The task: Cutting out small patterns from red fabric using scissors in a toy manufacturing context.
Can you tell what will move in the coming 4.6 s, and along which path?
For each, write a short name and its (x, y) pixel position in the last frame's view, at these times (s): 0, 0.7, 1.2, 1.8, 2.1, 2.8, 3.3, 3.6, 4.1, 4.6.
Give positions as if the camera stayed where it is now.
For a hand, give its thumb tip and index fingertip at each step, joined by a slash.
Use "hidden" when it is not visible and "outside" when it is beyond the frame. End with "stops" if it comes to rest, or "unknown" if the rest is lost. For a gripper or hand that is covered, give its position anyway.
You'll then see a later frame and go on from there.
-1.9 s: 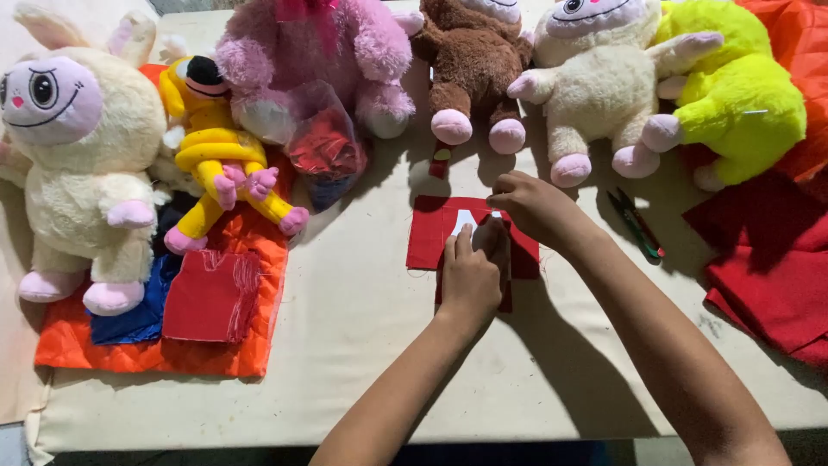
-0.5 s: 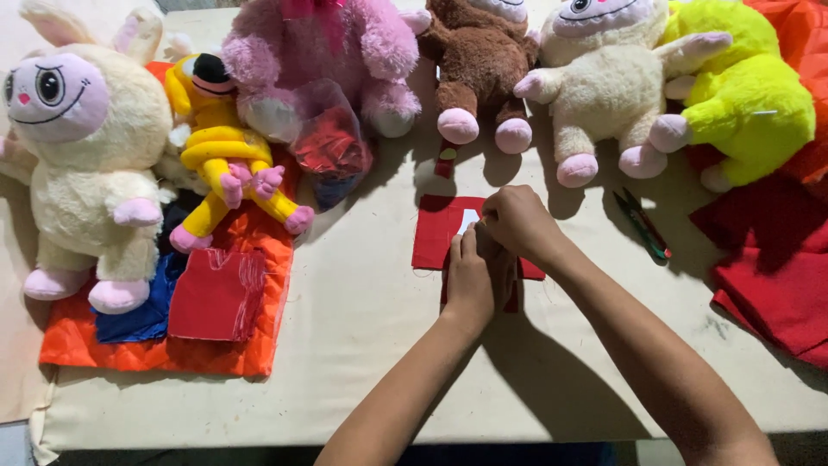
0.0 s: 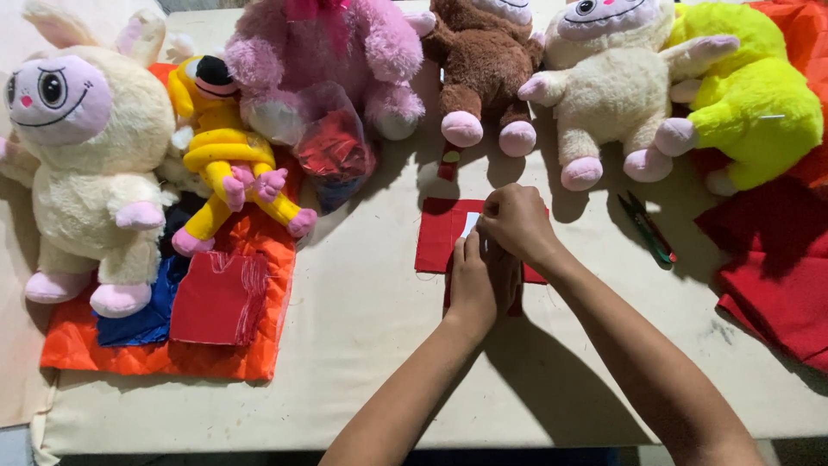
white paper vest template: (470, 228) (487, 238) (488, 237) (478, 235) (466, 238) (465, 243) (464, 249) (467, 248) (467, 250) (462, 260)
left hand: (492, 283)/(480, 234) (513, 264)/(513, 238) (521, 263)/(516, 238) (506, 279)/(502, 273) (504, 287)/(491, 286) (502, 291)/(492, 296) (501, 291)/(493, 296) (506, 293)/(497, 282) (511, 291)/(499, 271) (509, 287)/(500, 271)
right hand: (490, 216)/(485, 221) (546, 196)/(545, 184) (554, 198)/(554, 188) (507, 202)/(502, 199) (492, 205)/(488, 207) (481, 217)/(474, 217) (483, 221)/(469, 229) (481, 210)/(479, 223) (475, 222)/(474, 229) (468, 239)/(472, 247)

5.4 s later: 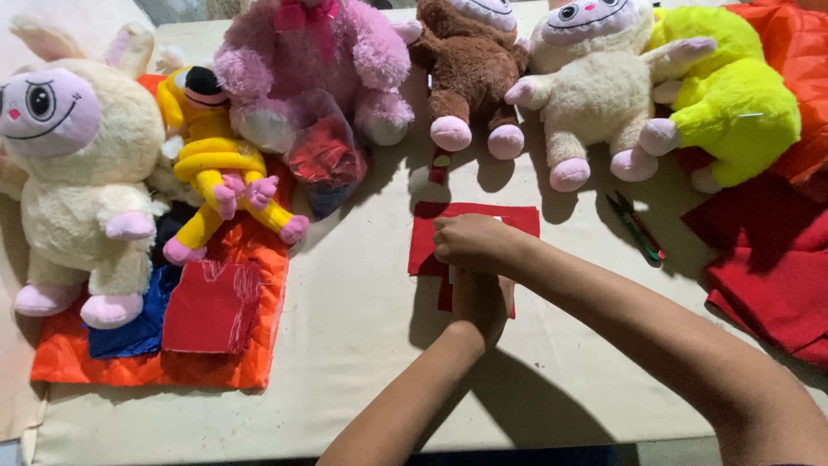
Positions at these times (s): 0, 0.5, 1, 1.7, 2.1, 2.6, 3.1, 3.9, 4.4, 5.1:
white paper vest template: (453, 271) (469, 220) (453, 272) (496, 251) (498, 252) (497, 254) (500, 245) (493, 255) (497, 249) (492, 255)
yellow tailor's chalk: hidden hidden hidden (540, 230) (510, 283) (504, 283) (501, 283) (498, 283) hidden hidden
left hand: (500, 272)/(494, 285) (503, 276)/(495, 289) (501, 277)/(499, 277) (494, 267)/(495, 240) (478, 266)/(481, 253) (468, 267)/(483, 252) (470, 263)/(489, 247) (471, 274)/(491, 249) (476, 265)/(493, 247) (473, 263)/(486, 248)
right hand: (456, 247)/(458, 251) (462, 255)/(454, 258) (451, 241)/(440, 259) (549, 240)/(546, 217) (521, 284)/(510, 277) (517, 294)/(508, 285) (480, 289)/(480, 291) (512, 292)/(503, 284) (476, 287)/(475, 282) (514, 267)/(508, 263)

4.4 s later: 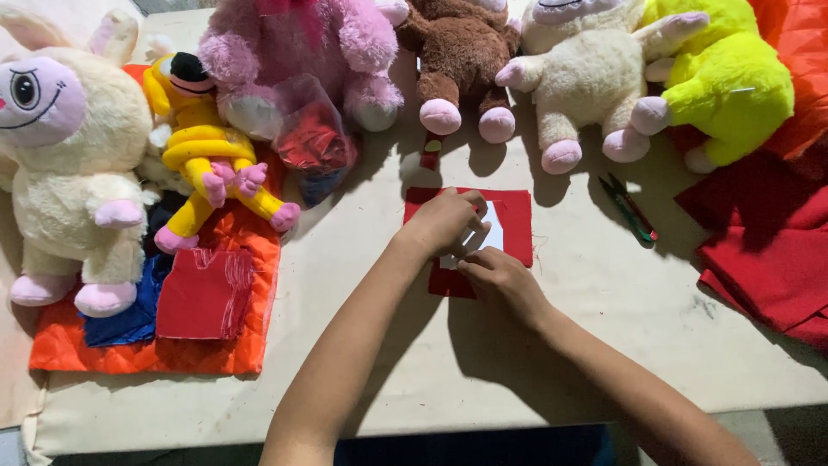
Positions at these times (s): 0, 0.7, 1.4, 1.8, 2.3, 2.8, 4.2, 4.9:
white paper vest template: (485, 234) (480, 241) (486, 240) (447, 232) (355, 235) stops
yellow tailor's chalk: hidden hidden (509, 269) (542, 207) (499, 225) (465, 226) (364, 212) (364, 212)
small red fabric piece: (452, 277) (452, 277) (452, 277) (452, 277) (452, 277) (452, 277) (487, 241) (495, 215)
green and red thread snips: (629, 210) (629, 210) (629, 210) (629, 210) (629, 210) (629, 210) (532, 184) (520, 205)
left hand: (466, 252)/(483, 234) (463, 250)/(477, 235) (475, 266)/(472, 247) (452, 235)/(440, 236) (440, 221)/(435, 202) (463, 232)/(467, 224) (452, 225)/(457, 213) (478, 218)/(456, 159)
right hand: (466, 273)/(464, 268) (501, 252)/(494, 248) (529, 274)/(514, 269) (553, 214)/(552, 204) (511, 229)/(510, 219) (489, 235)/(489, 226) (547, 188)/(537, 186) (493, 210)/(503, 203)

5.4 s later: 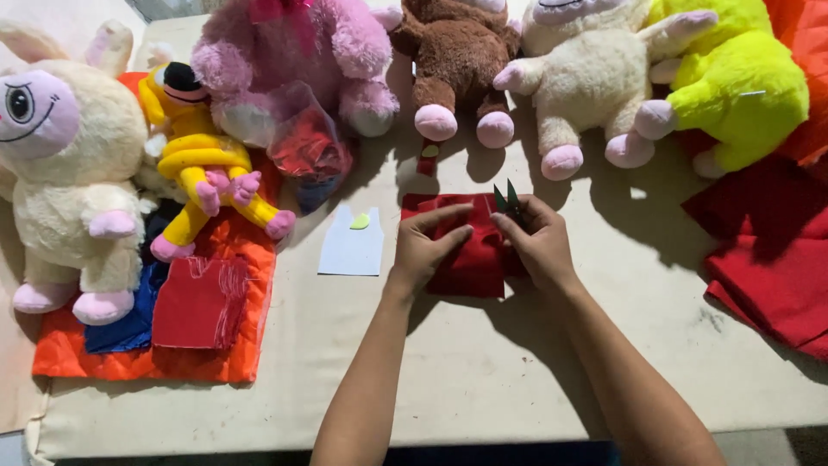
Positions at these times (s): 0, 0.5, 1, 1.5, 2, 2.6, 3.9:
small red fabric piece: (467, 250) (458, 231) (467, 234) stops
green and red thread snips: (511, 210) (494, 219) (495, 222) (495, 226) (493, 222) (494, 223) (499, 218)
left hand: (474, 231)/(471, 205) (456, 215)/(443, 188) (472, 225)/(456, 190) (470, 226)/(454, 188) (469, 224)/(449, 185) (468, 225)/(449, 185) (479, 232)/(456, 186)
right hand: (493, 216)/(499, 208) (502, 208)/(490, 238) (501, 212)/(489, 232) (497, 215)/(483, 224) (502, 215)/(491, 232) (501, 214)/(490, 230) (506, 213)/(496, 238)

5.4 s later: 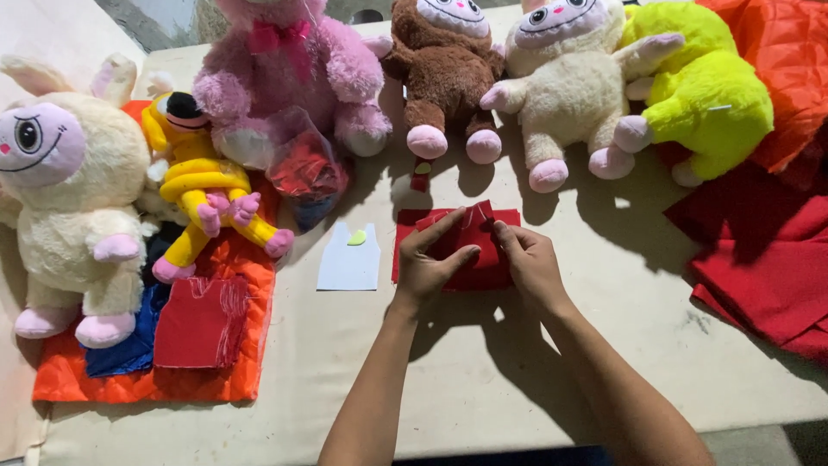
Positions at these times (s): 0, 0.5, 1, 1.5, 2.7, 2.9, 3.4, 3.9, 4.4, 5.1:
small red fabric piece: (466, 246) (467, 244) (469, 245) (470, 245) (470, 247) (471, 251) (456, 259) (451, 260) (445, 262) (444, 262)
green and red thread snips: (493, 228) (494, 227) (496, 227) (501, 226) (502, 225) (512, 226) (491, 236) (489, 238) (496, 250) (502, 240)
left hand: (484, 252)/(464, 207) (482, 252)/(462, 208) (486, 253)/(466, 208) (491, 255)/(472, 209) (492, 259)/(476, 208) (479, 250)/(459, 205) (453, 238)/(446, 211) (438, 219)/(436, 202) (429, 216)/(433, 209) (430, 217)/(418, 198)
right hand: (494, 218)/(482, 244) (499, 226)/(488, 251) (498, 222)/(487, 249) (501, 219)/(493, 252) (504, 213)/(499, 249) (525, 207)/(501, 232) (489, 230)/(484, 224) (490, 241)/(479, 206) (473, 243)/(463, 226) (479, 228)/(474, 223)

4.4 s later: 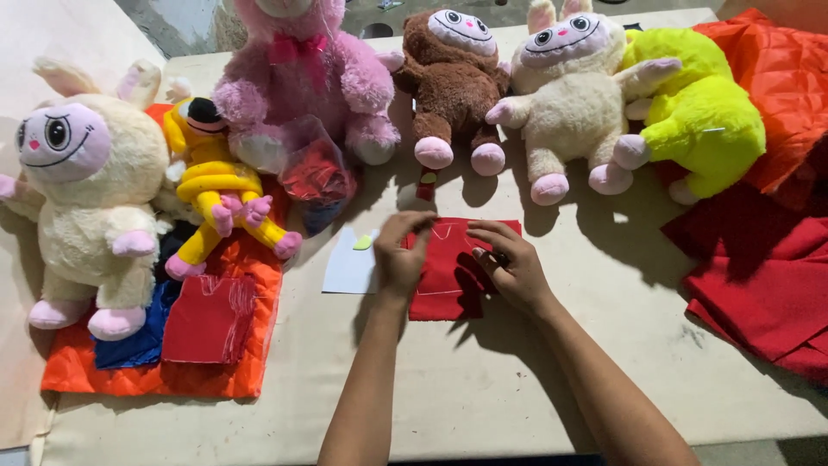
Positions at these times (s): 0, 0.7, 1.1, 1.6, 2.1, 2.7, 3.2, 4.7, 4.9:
small red fabric piece: (446, 268) (445, 268) (452, 268) (461, 267) (469, 292) (491, 224) (455, 215) (469, 224) (459, 220)
green and red thread snips: (497, 258) (502, 249) (512, 243) (519, 242) (520, 242) (551, 239) (514, 239) (478, 263) (476, 259)
left hand: (433, 223)/(437, 216) (433, 224)/(423, 205) (437, 239)/(429, 237) (457, 240)/(438, 201) (450, 268)/(474, 247) (471, 244)/(455, 201) (452, 235)/(428, 204) (466, 247)/(449, 215) (462, 242)/(439, 209)
right hand: (474, 250)/(465, 233) (480, 236)/(476, 232) (497, 227)/(494, 228) (483, 241)/(484, 237) (486, 243)/(483, 236) (510, 229)/(513, 221) (491, 230)/(483, 221) (469, 244)/(473, 265) (479, 247)/(467, 246)

